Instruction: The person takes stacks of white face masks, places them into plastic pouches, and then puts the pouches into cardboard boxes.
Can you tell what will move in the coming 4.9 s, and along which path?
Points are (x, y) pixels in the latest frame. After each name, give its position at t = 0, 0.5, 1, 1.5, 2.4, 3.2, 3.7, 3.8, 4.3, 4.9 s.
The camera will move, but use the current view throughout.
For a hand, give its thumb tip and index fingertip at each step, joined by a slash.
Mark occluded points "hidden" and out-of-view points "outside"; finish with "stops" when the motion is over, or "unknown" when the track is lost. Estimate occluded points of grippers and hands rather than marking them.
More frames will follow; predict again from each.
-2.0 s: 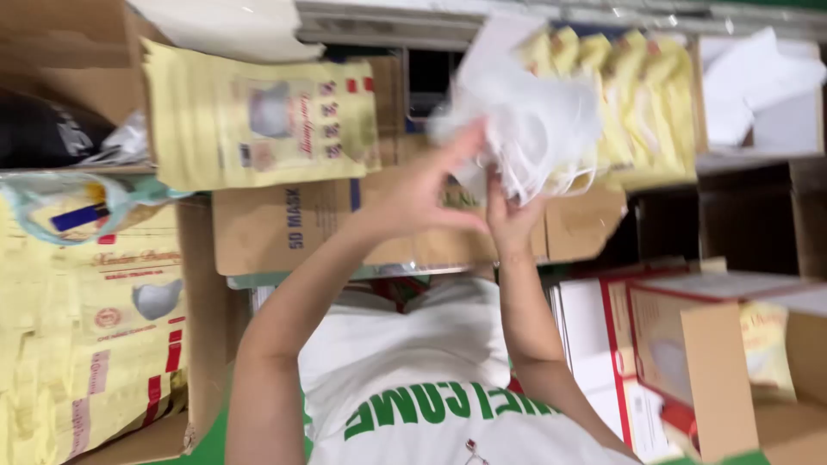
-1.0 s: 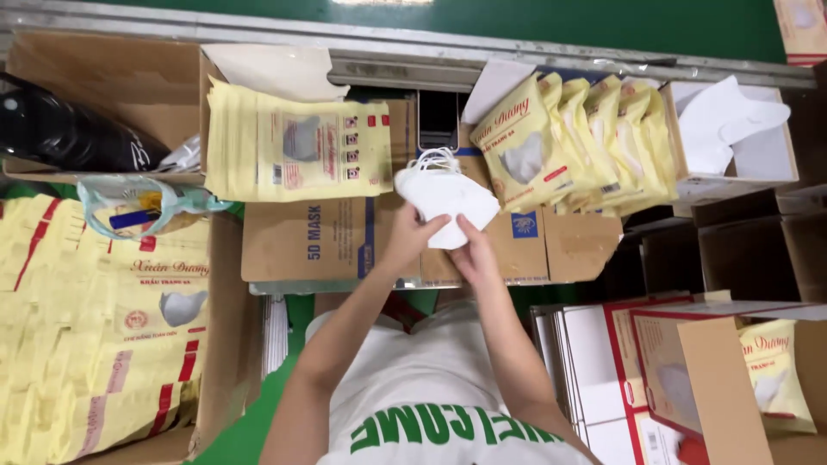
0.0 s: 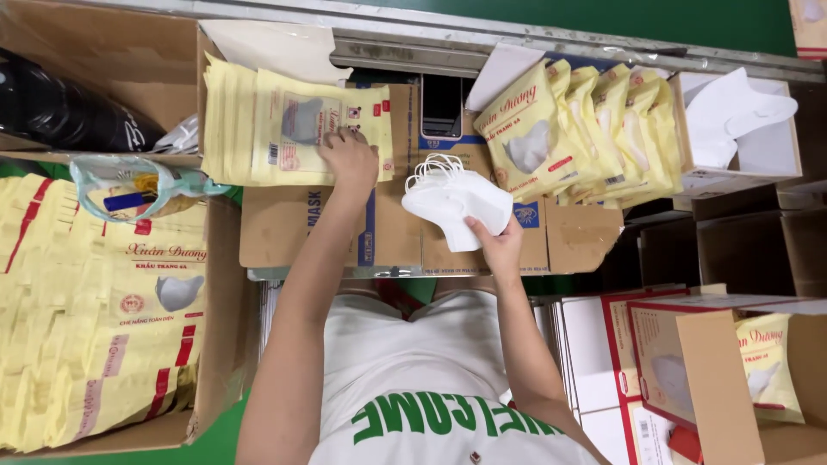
stack of white face masks: (457, 207) (501, 195) (499, 205) (478, 244) hidden hidden hidden hidden hidden hidden
yellow plastic mask pouch: (320, 129) (328, 128) (469, 157) (423, 253) (419, 276) (557, 130) (551, 112) (549, 103) (544, 94) hidden
yellow plastic mask pouch: hidden hidden (427, 162) (427, 162) (427, 162) (421, 156) (590, 204) stops
bunch of filled yellow pouches: (598, 132) (598, 132) (598, 132) (598, 132) (598, 132) (598, 132) (598, 132) (598, 132) (565, 131) outside
bunch of filled yellow pouches: (532, 136) (532, 136) (532, 136) (532, 136) (532, 136) (532, 136) (532, 136) (532, 136) (515, 103) (707, 153)
left hand: (370, 146)/(351, 128) (363, 153)/(362, 140) (456, 217)/(453, 210) (454, 249)/(452, 233) (434, 217)/(433, 211) (418, 250)/(406, 203) (531, 142)/(487, 90) (555, 120)/(494, 75) (499, 112)/(458, 58) (582, 129)/(574, 60)
right hand: (469, 219)/(482, 199) (510, 214)/(522, 194) (486, 203)/(513, 190) (470, 255)/(484, 202) (467, 248)/(467, 241) (536, 180)/(567, 155) (584, 184)/(646, 177) (569, 175)/(638, 165) (544, 173)/(624, 141) outside

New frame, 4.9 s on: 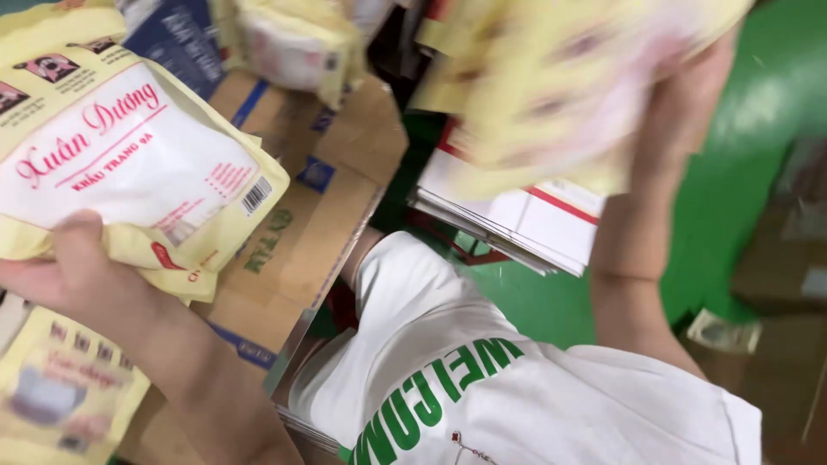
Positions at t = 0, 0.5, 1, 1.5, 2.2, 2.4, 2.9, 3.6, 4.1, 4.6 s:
bunch of filled yellow pouches: (569, 84) (601, 72) (541, 58) hidden hidden hidden hidden hidden hidden hidden
bunch of filled yellow pouches: (129, 161) (355, 71) (625, 39) (579, 96) (597, 131) (582, 126) hidden hidden hidden hidden
red and white cardboard box: (534, 100) (534, 100) (534, 100) (573, 127) (569, 144) (558, 147) (541, 151) (542, 158) (542, 175) (541, 160)
orange tape dispenser: (570, 178) (570, 178) (570, 178) (570, 178) (570, 178) (570, 178) (570, 178) (632, 121) (557, 120) (720, 198)
left hand: (97, 214)/(12, 157) (316, 135)/(232, 63) (622, 115)/(599, 51) (552, 199)/(552, 182) (590, 205)/(552, 139) (551, 262)/(544, 164) (526, 159)/(489, 72) (499, 122)/(497, 96) (473, 102)/(484, 112) (429, 142)/(435, 156)
right hand: (663, 36)/outside (572, 116)/(576, 63) (660, 63)/outside (544, 171)/(527, 127) (598, 121)/(598, 93) (672, 100)/(703, 72) (597, 111)/(605, 107) (644, 137)/(645, 138) (625, 124)/(605, 116) (774, 198)/(762, 193)

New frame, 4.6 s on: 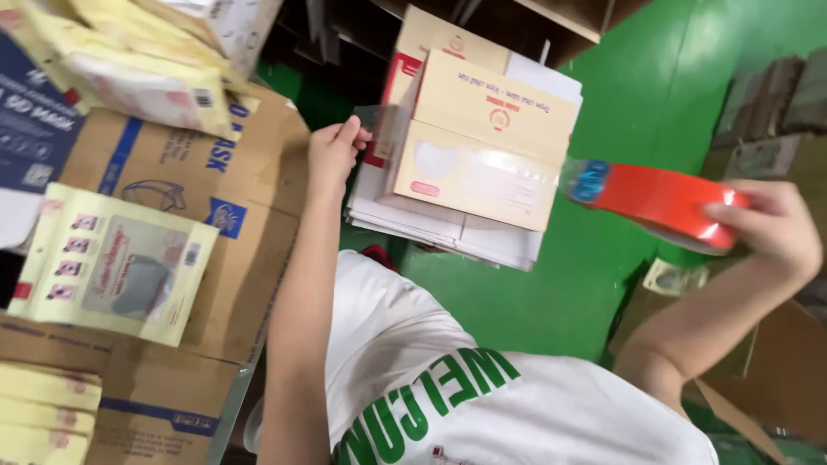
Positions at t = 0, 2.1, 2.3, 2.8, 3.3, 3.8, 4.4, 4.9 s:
yellow plastic mask pouch: (114, 264) (114, 264) (114, 264) (114, 264) (70, 318) (93, 391) outside outside
red and white cardboard box: hidden (678, 141) (557, 154) (496, 161) (435, 239) stops
orange tape dispenser: (659, 204) hidden hidden (538, 168) stops
left hand: (350, 120)/(360, 135) (643, 368)/(751, 417) (548, 224)/(576, 194) (434, 217)/(462, 188) (156, 344)/(127, 328) outside outside outside
right hand: (708, 207)/(697, 198) (756, 230)/(759, 215) (671, 187)/(664, 178) (624, 134)/(629, 117) (293, 264)/(286, 241) (117, 376)/(117, 368) outside outside

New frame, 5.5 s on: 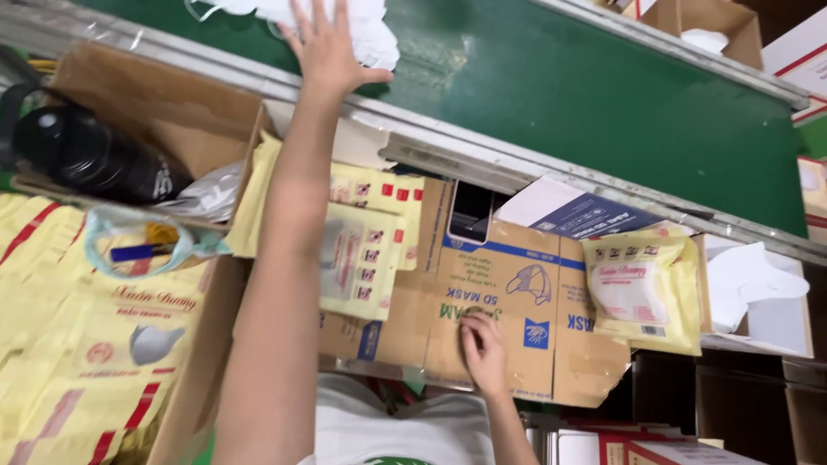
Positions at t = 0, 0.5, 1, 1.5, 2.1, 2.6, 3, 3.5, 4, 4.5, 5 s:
yellow plastic mask pouch: (349, 261) (349, 261) (349, 261) (349, 261) (349, 261) (327, 286) (379, 287) (406, 365) (383, 395) (401, 383) (420, 383)
stack of white face masks: (329, 23) (501, 206) (450, 304) (458, 327) (446, 307) (458, 317) (403, 321) (459, 365) (452, 363) hidden hidden
left hand: (383, 68)/outside (467, 219)/(467, 202) (441, 340)/(439, 305) (451, 357)/(444, 284) (442, 340)/(430, 303) (364, 321)/(361, 305) (386, 334)/(377, 319) (408, 366)/(403, 325) (425, 379)/(411, 359) (416, 333)/(418, 332) (430, 342)/(430, 331)
right hand: (467, 329)/(466, 322) (463, 314)/(520, 292) (460, 347)/(486, 319) (441, 351)/(471, 315) (454, 348)/(482, 313) (468, 332)/(483, 314) (422, 336)/(433, 314) (454, 364)/(470, 347) (462, 381)/(461, 352) (458, 369)/(464, 341) (462, 366)/(471, 340)

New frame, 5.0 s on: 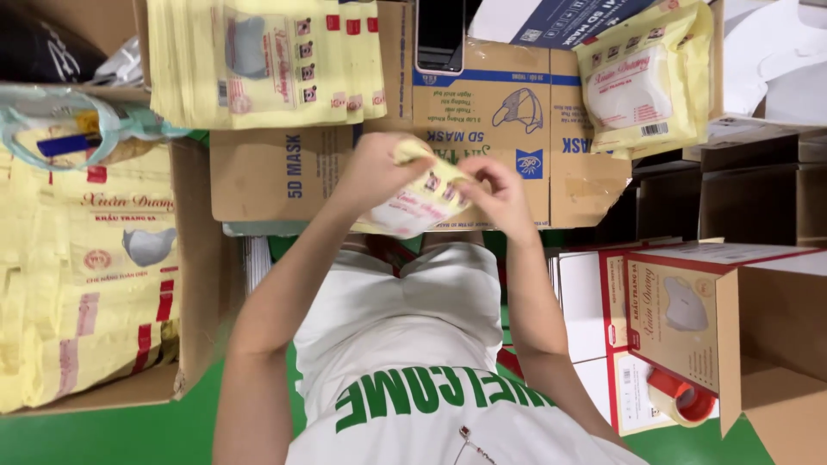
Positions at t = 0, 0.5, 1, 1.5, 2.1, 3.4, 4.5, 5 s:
yellow plastic mask pouch: (416, 194) (641, 70) stops
left hand: (424, 161)/(424, 153) (358, 137)/(348, 113) (291, 143)/(260, 129) (434, 181)/(430, 149) (434, 181)/(430, 151) (430, 180)/(428, 151) (427, 176)/(423, 148) (424, 179)/(421, 151)
right hand: (464, 187)/(470, 159) (638, 101)/(661, 49) (462, 164)/(464, 147) (467, 169)/(467, 160) (469, 170)/(468, 163) (448, 136)/(469, 98) (462, 135)/(461, 130) (459, 141)/(458, 136)

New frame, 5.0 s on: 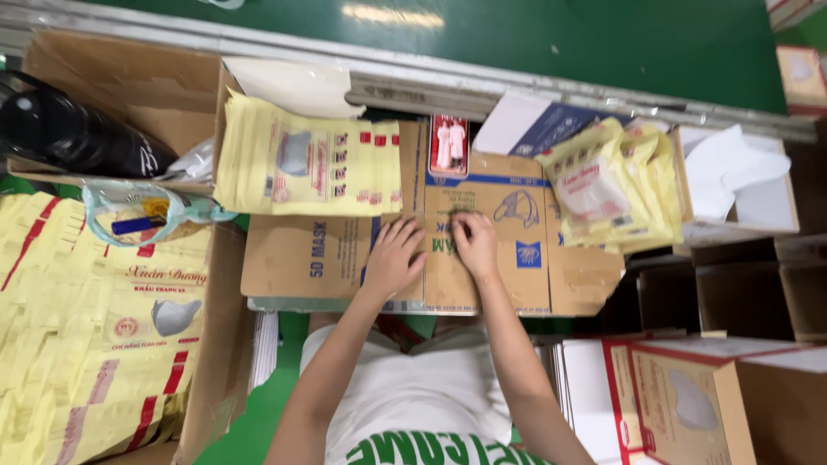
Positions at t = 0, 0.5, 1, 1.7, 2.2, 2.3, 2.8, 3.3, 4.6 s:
stack of white face masks: outside outside outside (456, 220) (454, 230) (448, 214) (443, 220) (434, 204) (455, 238)
single white face mask: hidden hidden hidden hidden hidden hidden (479, 209) (738, 169) hidden
left hand: (424, 256)/(421, 232) (339, 112)/(318, 76) outside (440, 254)/(426, 172) (441, 248)/(429, 198) (435, 242)/(425, 199) (427, 243)/(424, 215) (419, 227)/(424, 209) unknown
right hand: (456, 223)/(455, 219) (459, 224)/(459, 221) (461, 227)/(461, 222) (447, 255)/(481, 200) (438, 249)/(471, 207) (451, 240)/(471, 204) (480, 221)/(495, 192) (704, 193)/(762, 190) (490, 241)/(493, 221)

